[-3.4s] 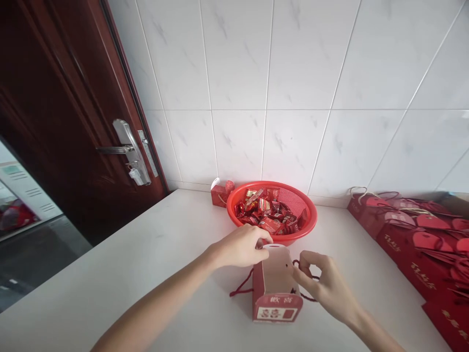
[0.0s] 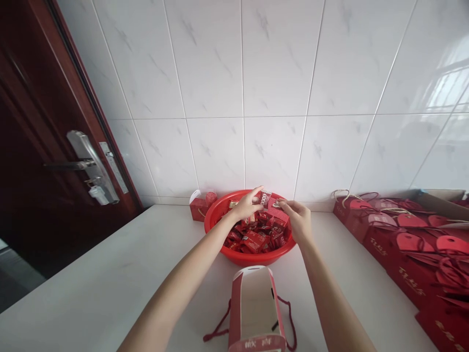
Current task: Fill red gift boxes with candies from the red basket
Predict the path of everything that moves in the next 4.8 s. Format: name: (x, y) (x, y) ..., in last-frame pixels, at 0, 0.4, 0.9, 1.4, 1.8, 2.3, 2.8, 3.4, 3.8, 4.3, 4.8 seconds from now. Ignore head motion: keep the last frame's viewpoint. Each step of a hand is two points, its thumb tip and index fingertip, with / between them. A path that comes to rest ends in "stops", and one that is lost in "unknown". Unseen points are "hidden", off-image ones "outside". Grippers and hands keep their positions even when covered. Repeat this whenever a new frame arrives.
handful of red wrapped candies: (270, 201) (280, 208) (284, 207) (289, 209) (289, 209) (288, 208) (289, 209) (288, 210) (283, 208) (280, 207) (284, 207)
left hand: (263, 208)/(263, 187) (264, 211)/(269, 196) (259, 225)/(269, 215) (259, 213)/(265, 214) (259, 209)/(265, 205) (266, 229)/(270, 224) (263, 216)/(269, 218) (262, 198)/(268, 194) (264, 199)/(269, 192) (268, 205)/(272, 194) (269, 204)/(274, 197)
right hand: (280, 203)/(279, 203) (278, 207)/(283, 200) (283, 201)/(286, 204) (287, 204)/(290, 209) (287, 205)/(284, 205) (286, 204)/(283, 203) (288, 199)/(284, 202) (285, 200)/(283, 204) (282, 199)/(278, 201) (279, 199)/(275, 198) (283, 197)/(280, 198)

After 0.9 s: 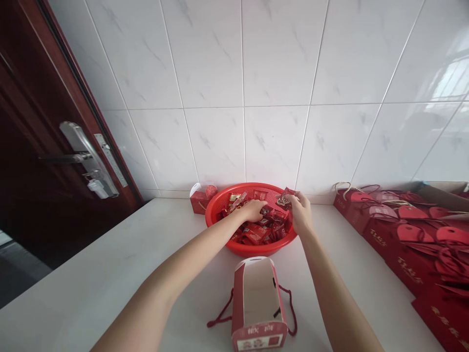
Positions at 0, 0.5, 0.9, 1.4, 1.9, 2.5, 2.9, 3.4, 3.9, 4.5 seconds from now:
left hand: (260, 217)/(270, 208) (259, 206)/(266, 207) (260, 201)/(266, 198) (267, 221)/(271, 216) (264, 209)/(270, 211) (262, 191)/(269, 187) (265, 191)/(270, 185) (269, 197)/(273, 187) (270, 197)/(275, 190) (260, 230)/(267, 228)
right hand: (285, 194)/(288, 197) (288, 197)/(292, 201) (288, 197)/(285, 197) (288, 196)/(284, 196) (290, 192)/(286, 195) (286, 192)/(284, 196) (283, 191)/(280, 193) (280, 191)/(276, 191) (285, 190)/(281, 191) (285, 189)/(282, 190)

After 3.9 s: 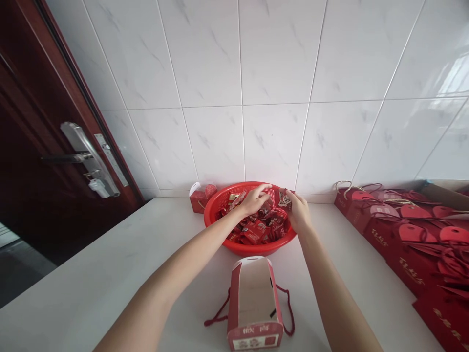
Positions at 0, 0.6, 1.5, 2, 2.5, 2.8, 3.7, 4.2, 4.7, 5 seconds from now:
handful of red wrapped candies: (284, 198) (284, 200) (283, 200) (276, 202) (273, 203) (272, 204) (271, 204) (274, 206) stops
left hand: (269, 196)/(274, 189) (259, 229)/(265, 227) (263, 207)/(265, 201) (267, 204)/(265, 197) (265, 203)/(264, 196) (265, 202)/(264, 195) (262, 203)/(264, 197) (262, 208)/(265, 203) (256, 232)/(258, 235) (259, 236)/(258, 241)
right hand: (283, 189)/(280, 190) (283, 188)/(281, 189) (281, 189)/(278, 189) (274, 192)/(269, 192) (273, 194)/(267, 190) (271, 195)/(265, 192) stops

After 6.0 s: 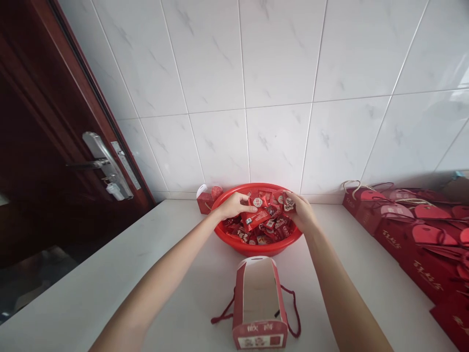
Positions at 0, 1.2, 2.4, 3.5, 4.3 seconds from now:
handful of red wrapped candies: (287, 201) (286, 202) (285, 203) (285, 204) (268, 207)
left hand: (260, 210)/(252, 212) (242, 232)/(245, 229) (237, 221)/(245, 215) (249, 199)/(238, 207) (246, 194)/(242, 203)
right hand: (283, 192)/(282, 192) (281, 192)/(280, 193) (280, 192)/(280, 194) (280, 193)/(279, 195) (266, 196)/(265, 201)

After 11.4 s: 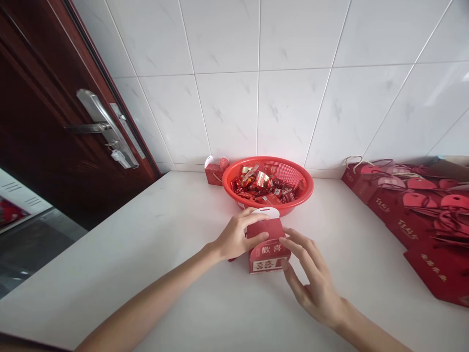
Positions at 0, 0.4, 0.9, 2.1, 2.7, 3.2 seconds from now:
red gift box with cord handles: (267, 244) (268, 247) (267, 250) (267, 249) (270, 255) (303, 237)
left hand: (270, 234)/(273, 218) (260, 222)/(270, 222) (267, 239)/(270, 232) (240, 244)/(259, 231) (261, 204)/(259, 217) (299, 210)/(306, 204)
right hand: (288, 259)/(279, 241) (286, 255)/(276, 240) (292, 238)/(286, 226) (280, 241)/(276, 246) (284, 231)/(282, 236) (292, 197)/(304, 211)

